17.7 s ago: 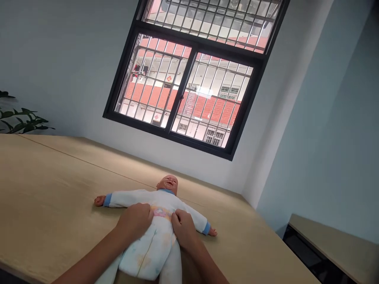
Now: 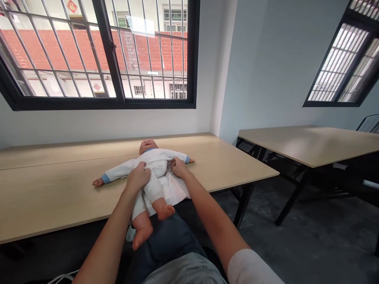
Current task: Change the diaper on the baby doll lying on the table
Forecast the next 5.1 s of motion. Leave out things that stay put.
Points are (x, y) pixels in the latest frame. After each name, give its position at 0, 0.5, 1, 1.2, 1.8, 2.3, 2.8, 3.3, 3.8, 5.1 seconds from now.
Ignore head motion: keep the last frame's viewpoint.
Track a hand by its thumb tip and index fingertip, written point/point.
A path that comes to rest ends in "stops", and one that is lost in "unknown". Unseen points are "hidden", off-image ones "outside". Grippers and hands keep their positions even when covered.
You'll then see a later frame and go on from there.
baby doll in white outfit: (152, 167) (152, 166) (151, 166) (151, 166) (151, 166) (151, 166) (151, 165) (153, 164) (155, 163) (148, 157)
left hand: (148, 168)/(147, 163) (146, 167)/(146, 163) (145, 168)/(145, 163) (146, 168)/(146, 163) (145, 168)/(145, 163) (145, 167)/(144, 163) (146, 167)/(145, 163) (147, 167)/(146, 163) (153, 157)/(151, 163) (166, 161)/(172, 158)
right hand: (174, 166)/(170, 162) (165, 166)/(166, 160) (167, 163)/(166, 162) (169, 163)/(169, 160) (167, 161)/(167, 160) (170, 151)/(168, 160) (165, 161)/(164, 159) (170, 156)/(169, 155) unknown

